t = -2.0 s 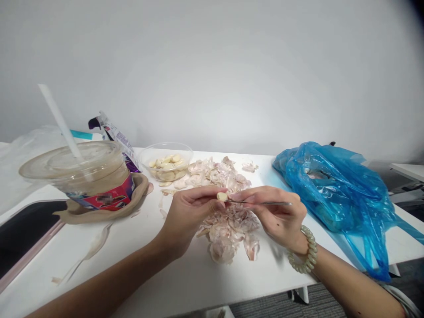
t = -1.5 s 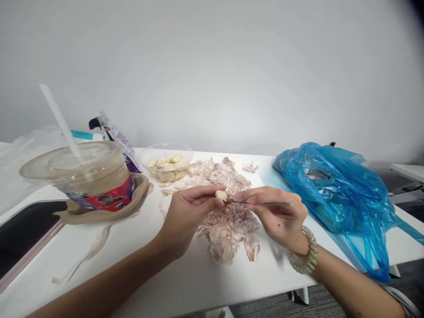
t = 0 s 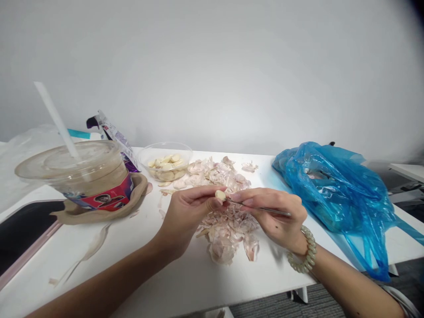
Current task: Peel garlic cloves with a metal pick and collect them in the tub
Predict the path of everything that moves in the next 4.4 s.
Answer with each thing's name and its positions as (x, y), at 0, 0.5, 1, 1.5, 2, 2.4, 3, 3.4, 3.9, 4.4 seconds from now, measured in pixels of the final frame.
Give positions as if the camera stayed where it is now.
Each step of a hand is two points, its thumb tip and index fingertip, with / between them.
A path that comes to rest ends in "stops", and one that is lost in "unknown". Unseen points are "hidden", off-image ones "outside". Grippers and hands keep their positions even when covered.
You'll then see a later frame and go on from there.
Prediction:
pale garlic clove: (221, 195) (220, 195) (221, 196) (221, 196) (219, 192) (214, 187) (217, 190) stops
thin metal pick: (260, 208) (260, 208) (259, 204) (260, 207) (258, 205) (257, 203) (257, 200) (258, 200) (257, 214) (258, 217)
left hand: (224, 199)/(224, 191) (223, 198)/(223, 190) (224, 199)/(225, 190) (223, 198)/(225, 190) (220, 193)/(223, 186) (216, 187)/(219, 182) (219, 189)/(222, 184) (220, 192)/(223, 185) stops
right hand: (244, 210)/(244, 207) (246, 210)/(245, 209) (244, 210)/(246, 205) (246, 209)/(247, 207) (246, 208)/(246, 208) (247, 207)/(245, 207) (246, 204)/(246, 199) (245, 205)/(246, 198) (241, 214)/(240, 213) (248, 214)/(241, 219)

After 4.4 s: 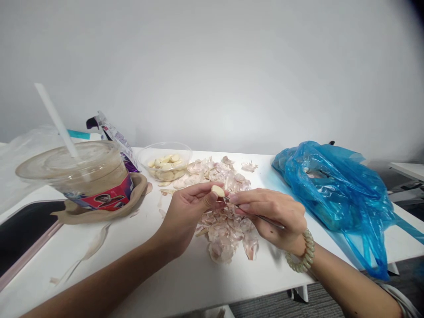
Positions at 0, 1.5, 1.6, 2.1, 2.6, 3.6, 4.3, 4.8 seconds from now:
thin metal pick: (256, 216) (259, 195) (260, 194) (259, 192) (257, 201) (259, 196) (256, 202) (257, 198)
left hand: (220, 191)/(222, 186) (226, 197)/(222, 191) (227, 198)/(221, 192) (228, 204)/(221, 196) (230, 207)/(223, 201) (229, 207)/(223, 201) stops
right hand: (247, 213)/(239, 218) (247, 199)/(251, 191) (247, 198)/(252, 190) (247, 197)/(250, 190) (241, 206)/(243, 198) (246, 199)/(246, 196) (240, 206)/(242, 199) (243, 202)/(244, 197)

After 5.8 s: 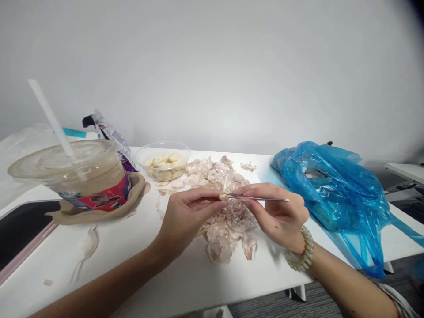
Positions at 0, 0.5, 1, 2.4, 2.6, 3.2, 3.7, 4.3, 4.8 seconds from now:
left hand: (227, 204)/(224, 196) (225, 203)/(224, 198) (223, 204)/(226, 199) (217, 201)/(226, 200) (217, 202)/(225, 201) (214, 200)/(221, 197) (224, 199)/(228, 187) (225, 200)/(233, 188) (226, 198)/(235, 198)

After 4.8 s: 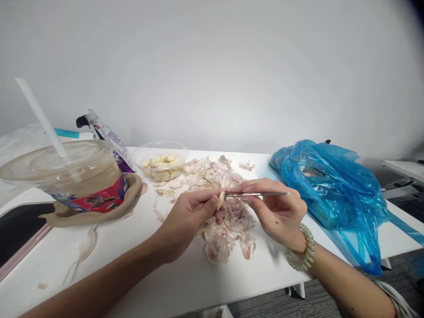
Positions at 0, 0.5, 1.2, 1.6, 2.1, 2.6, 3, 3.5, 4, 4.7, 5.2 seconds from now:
pale garlic clove: (221, 200) (221, 200) (220, 198) (220, 198) (219, 195) (215, 190) (212, 187) (211, 186) (214, 189) stops
thin metal pick: (256, 194) (257, 194) (257, 194) (257, 199) (256, 203) (253, 206) (249, 205) (250, 195) (249, 196) (250, 199) (250, 204)
left hand: (223, 198)/(232, 198) (222, 198)/(231, 192) (220, 197)/(228, 187) (219, 197)/(226, 187) (218, 195)/(224, 185) (215, 190)/(219, 182) (211, 185)/(215, 185) (211, 184)/(211, 188) (216, 189)/(214, 189) stops
right hand: (245, 199)/(248, 194) (246, 198)/(245, 196) (245, 198)/(248, 194) (243, 202)/(243, 199) (243, 205)/(242, 203) (239, 209)/(237, 207) (237, 210)/(234, 209) (238, 201)/(237, 198) (238, 202)/(236, 196) (238, 204)/(239, 198) (238, 207)/(235, 202)

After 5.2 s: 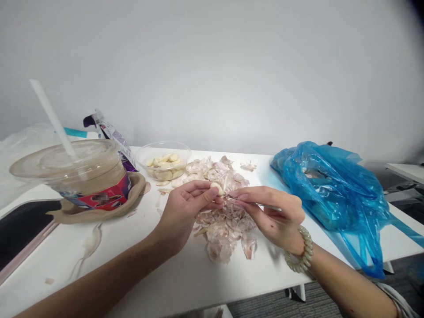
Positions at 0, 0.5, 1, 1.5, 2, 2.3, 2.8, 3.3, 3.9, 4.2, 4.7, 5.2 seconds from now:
thin metal pick: (253, 204) (255, 202) (254, 203) (255, 196) (256, 196) (255, 197) (256, 194) (255, 199) (255, 205) (256, 203) stops
right hand: (240, 207)/(238, 202) (240, 206)/(243, 201) (239, 205)/(241, 200) (242, 200)/(242, 195) (244, 199)/(241, 195) (244, 200)/(241, 196) (244, 199)/(244, 194) (243, 201)/(242, 197) (244, 204)/(240, 204) (246, 202)/(241, 201) (241, 206)/(243, 201) (242, 205)/(247, 197)

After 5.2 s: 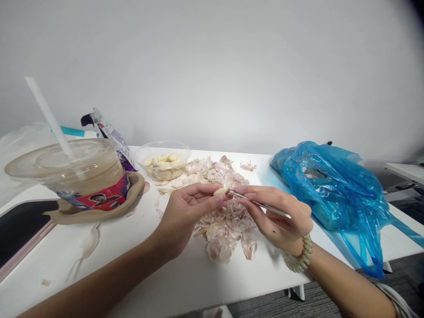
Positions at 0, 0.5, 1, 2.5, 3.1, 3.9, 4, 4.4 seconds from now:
pale garlic clove: (221, 192) (222, 193) (222, 194) (216, 185) (215, 183) (201, 170) (197, 163) hidden
thin metal pick: (259, 204) (258, 204) (259, 202) (251, 184) (249, 178) (243, 177) (243, 177) hidden
left hand: (224, 198)/(221, 191) (225, 200)/(222, 191) (225, 202)/(221, 194) (217, 188)/(223, 191) (216, 187)/(221, 190) (202, 172)/(208, 174) (198, 165)/(204, 167) (170, 162)/(178, 168)
right hand: (242, 206)/(247, 197) (241, 206)/(245, 199) (243, 205)/(245, 197) (242, 190)/(240, 192) (243, 183)/(240, 187) (238, 185)/(237, 189) (239, 185)/(237, 190) (235, 187)/(234, 193)

